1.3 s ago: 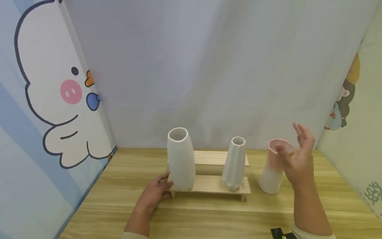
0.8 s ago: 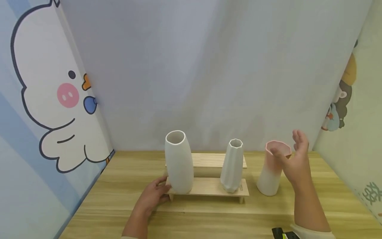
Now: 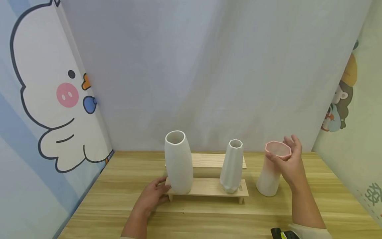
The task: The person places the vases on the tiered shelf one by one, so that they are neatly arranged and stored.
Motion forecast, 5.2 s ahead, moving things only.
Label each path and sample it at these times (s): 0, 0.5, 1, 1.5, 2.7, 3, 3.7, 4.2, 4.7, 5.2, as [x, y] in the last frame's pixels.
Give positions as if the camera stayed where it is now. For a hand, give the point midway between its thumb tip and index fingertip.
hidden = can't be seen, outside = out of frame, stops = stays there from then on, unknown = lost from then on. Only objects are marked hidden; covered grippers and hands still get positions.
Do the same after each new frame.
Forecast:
pink and white gradient vase: [272, 169] [272, 169] [272, 170] [272, 170] [276, 169] [275, 170] [273, 165] [270, 152] [266, 140] [258, 129]
right hand: [274, 142] [272, 143] [267, 146] [267, 146] [273, 142] [272, 143] [269, 138] [266, 126] [263, 114] [252, 103]

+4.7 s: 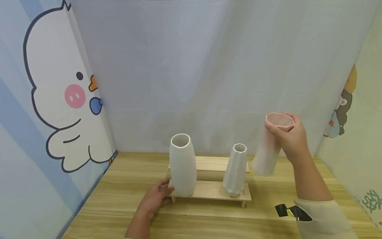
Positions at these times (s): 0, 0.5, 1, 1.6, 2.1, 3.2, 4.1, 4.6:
pink and white gradient vase: [270, 145] [261, 133] [251, 128] [237, 131] [234, 136] [231, 139] stops
right hand: [267, 119] [256, 108] [244, 103] [231, 107] [229, 112] [226, 117] [227, 115] [237, 111]

